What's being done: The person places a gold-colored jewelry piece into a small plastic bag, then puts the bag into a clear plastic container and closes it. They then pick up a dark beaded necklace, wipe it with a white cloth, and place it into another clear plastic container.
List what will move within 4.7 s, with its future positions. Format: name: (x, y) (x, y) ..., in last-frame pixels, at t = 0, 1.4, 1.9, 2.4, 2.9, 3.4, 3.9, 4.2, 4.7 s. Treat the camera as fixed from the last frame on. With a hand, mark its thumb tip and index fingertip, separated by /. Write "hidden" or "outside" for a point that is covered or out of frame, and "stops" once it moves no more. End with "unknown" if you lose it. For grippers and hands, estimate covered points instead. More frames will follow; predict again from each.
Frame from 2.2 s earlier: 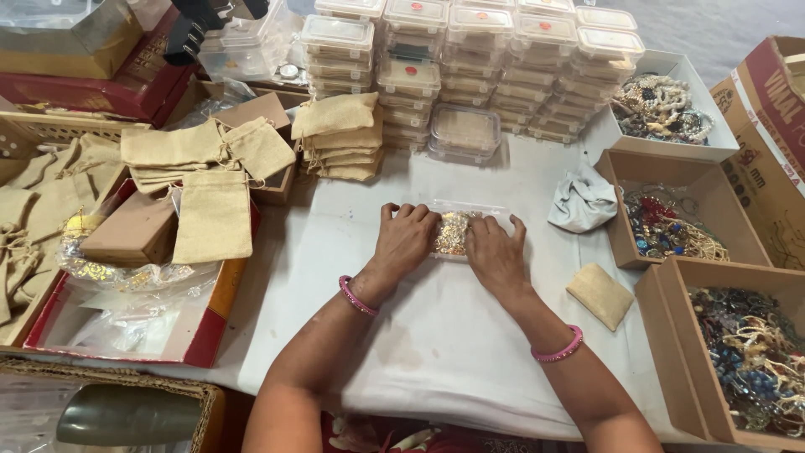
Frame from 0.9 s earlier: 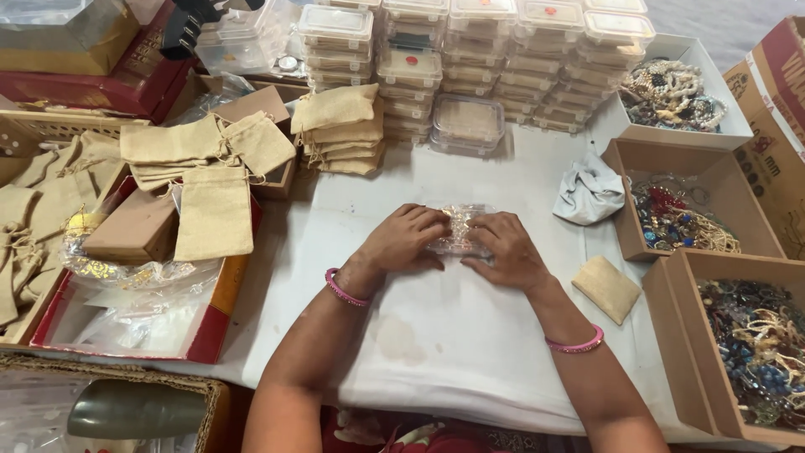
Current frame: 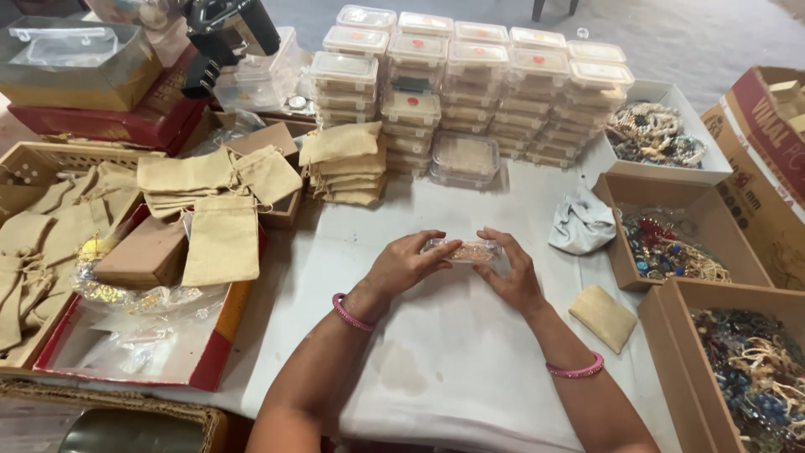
clear plastic container with gold jewelry: (467, 252) (470, 218) (462, 134) (470, 134) stops
dark beaded necklace: hidden hidden hidden hidden hidden hidden (705, 173) (526, 237) (451, 271)
small beige pad: (602, 317) (602, 317) (602, 317) (602, 317) (602, 317) (602, 317) (602, 317) (602, 317) (592, 304)
left hand: (451, 268)/(460, 241) (454, 264)/(458, 238) (441, 259)/(451, 229) (438, 263)/(446, 241) (439, 260)/(440, 251) (439, 256)/(438, 248) (437, 259)/(437, 252) (430, 257)/(437, 246) (435, 255)/(431, 243)
right hand: (475, 267)/(487, 229) (489, 240)/(488, 225) (476, 158)/(477, 138) (502, 164)/(500, 140) (666, 228)/(664, 220) (640, 237)/(632, 227) (743, 138)/(739, 118) (599, 176)/(595, 160) (569, 308)/(578, 273)

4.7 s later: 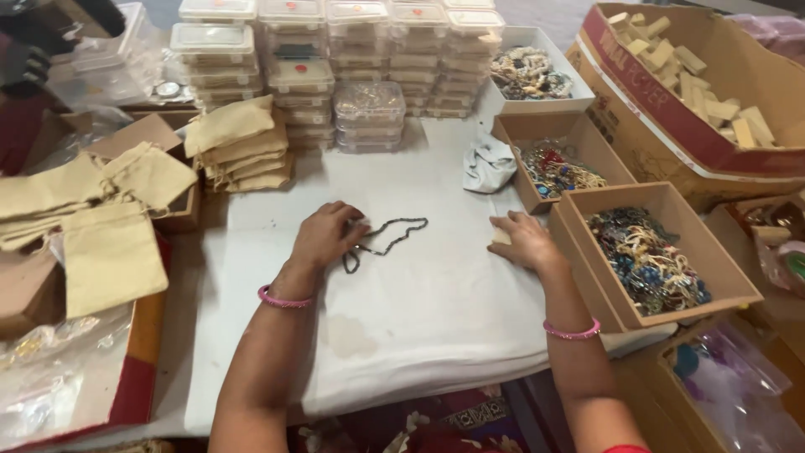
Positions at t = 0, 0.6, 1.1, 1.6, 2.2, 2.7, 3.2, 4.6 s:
dark beaded necklace: (381, 238) (389, 232) (386, 227) (352, 249) (355, 245) (376, 216) (383, 212) (376, 214)
white cloth: (488, 164) (488, 164) (483, 155) (356, 215) (354, 216) (418, 177) (415, 185) (402, 187)
small beige pad: (508, 237) (520, 232) (517, 250) stops
left hand: (363, 225)/(357, 215) (371, 225)/(363, 218) (371, 240)/(367, 231) (344, 225)/(341, 216) (327, 218)/(324, 208) (339, 221)/(335, 216) (348, 222)/(350, 220) (343, 219)/(336, 215)
right hand: (492, 248)/(494, 217) (505, 247)/(509, 211) (469, 183)/(482, 156) (378, 236)/(377, 230) (385, 237)/(364, 225) (424, 204)/(417, 190) (426, 206)/(422, 203) (409, 210)/(412, 199)

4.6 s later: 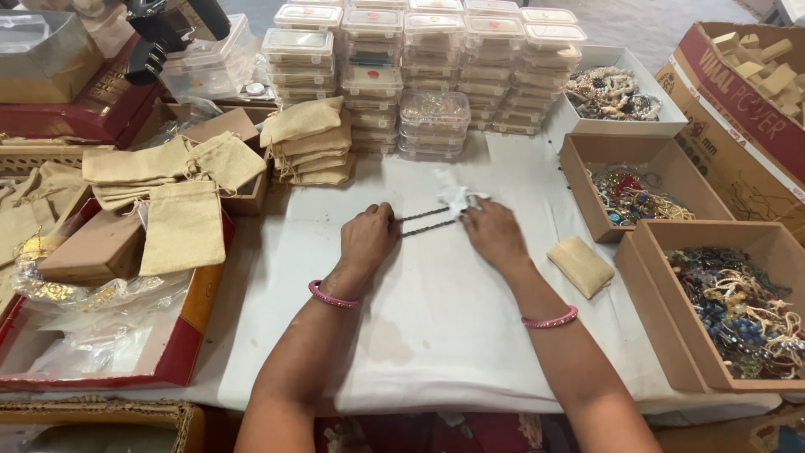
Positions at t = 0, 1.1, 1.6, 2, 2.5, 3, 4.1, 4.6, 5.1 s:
dark beaded necklace: (428, 221) (433, 218) (431, 216) (453, 209) (438, 213) (437, 211) (436, 223) (446, 218) (426, 221)
white cloth: (457, 198) (464, 187) (466, 196) (410, 217) (476, 189) (481, 194) (457, 194) (497, 187) (442, 197)
left hand: (395, 223)/(389, 219) (397, 223)/(388, 218) (398, 222)/(388, 218) (394, 217)/(386, 210) (394, 217)/(390, 214) (392, 219)/(384, 211) (405, 238)/(407, 232) (407, 237)/(403, 230) (410, 230)/(403, 230)
right hand: (461, 221)/(466, 211) (465, 213)/(465, 194) (486, 218)/(467, 207) (435, 235)/(419, 224) (490, 213)/(483, 203) (488, 216)/(473, 205) (471, 214)/(460, 200) (491, 211)/(489, 197) (441, 235)/(439, 213)

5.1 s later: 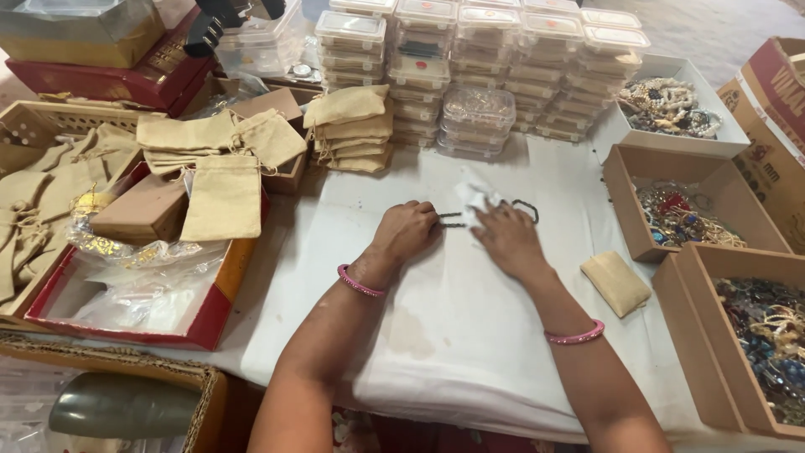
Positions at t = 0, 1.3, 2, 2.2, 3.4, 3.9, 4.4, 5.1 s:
dark beaded necklace: (458, 219) (495, 216) (501, 214) (466, 219) (470, 221) (488, 214) (471, 216) (474, 218)
white cloth: (477, 196) (452, 212) (451, 209) (494, 202) (466, 203) (545, 196) (493, 205) (476, 211)
right hand: (471, 234)/(472, 213) (481, 233)/(462, 216) (472, 224)/(475, 204) (508, 220)/(492, 210) (496, 223)/(473, 212) (544, 212)/(539, 202) (514, 222)/(493, 216) (495, 225)/(479, 222)

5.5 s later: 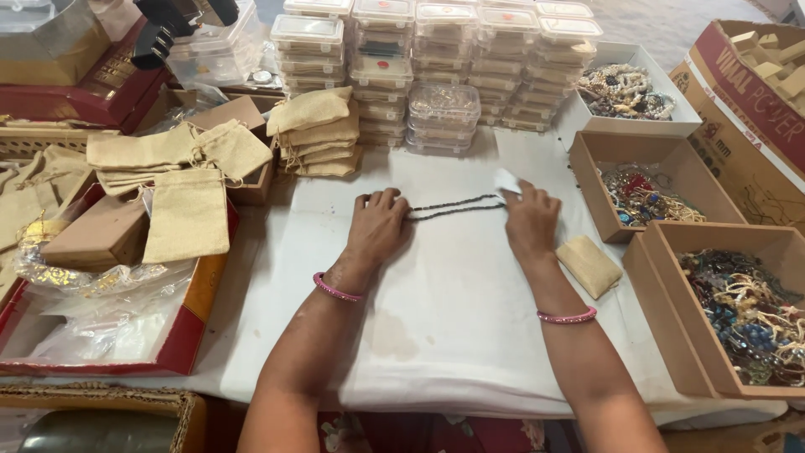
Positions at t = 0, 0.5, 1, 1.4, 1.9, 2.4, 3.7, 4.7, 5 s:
dark beaded necklace: (453, 208) (446, 211) (458, 203) (457, 210) (444, 215) (434, 222) (451, 224) (437, 214) (438, 219)
white cloth: (508, 184) (471, 197) (439, 209) (508, 190) (463, 201) (449, 202) (465, 185) (483, 197) (450, 189)
left hand: (413, 222)/(407, 213) (420, 225)/(418, 221) (427, 231)/(423, 227) (420, 239)/(417, 234) (425, 232)/(421, 229) (420, 237)/(414, 224) (426, 229)/(413, 227) (390, 216)/(388, 215) (415, 225)/(407, 221)
right hand: (510, 203)/(504, 195) (489, 214)/(477, 210) (463, 223)/(445, 217) (507, 206)/(506, 205) (480, 215)/(464, 213) (480, 212)/(467, 207) (491, 208)/(476, 198) (496, 211)/(483, 212) (473, 211)/(465, 196)

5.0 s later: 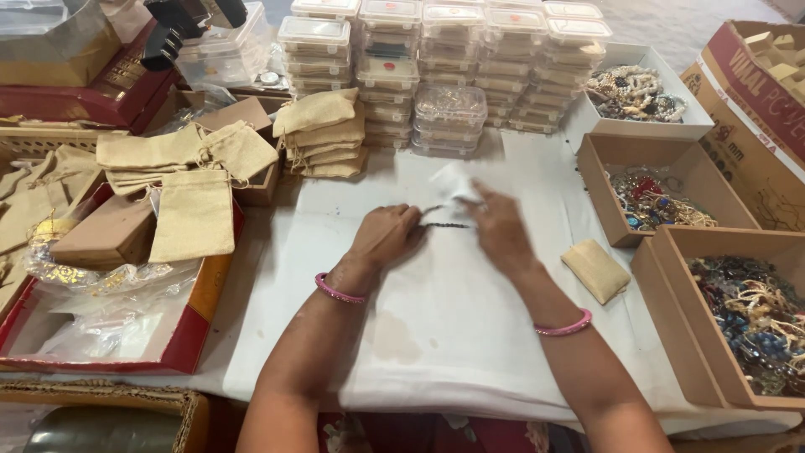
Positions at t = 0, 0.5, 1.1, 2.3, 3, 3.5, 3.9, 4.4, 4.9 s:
dark beaded necklace: (443, 219) (459, 220) (465, 219) (444, 221) (459, 216) (453, 219) (459, 216) (466, 215) (430, 210)
white cloth: (455, 189) (501, 185) (518, 186) (437, 203) (441, 203) (480, 176) (504, 191) (536, 188) (547, 201)
left hand: (420, 225)/(412, 220) (420, 232)/(422, 222) (418, 231)/(414, 221) (420, 230)/(413, 218) (421, 225)/(409, 220) (421, 226)/(414, 217) (420, 227)/(414, 220) (421, 222)/(415, 215) (396, 186)/(403, 177)
right hand: (478, 211)/(471, 195) (508, 206)/(498, 195) (523, 208)/(516, 199) (455, 228)/(439, 220) (465, 220)/(454, 210) (498, 202)/(484, 190) (514, 210)/(500, 198) (510, 199)/(522, 192) (458, 217)/(454, 208)

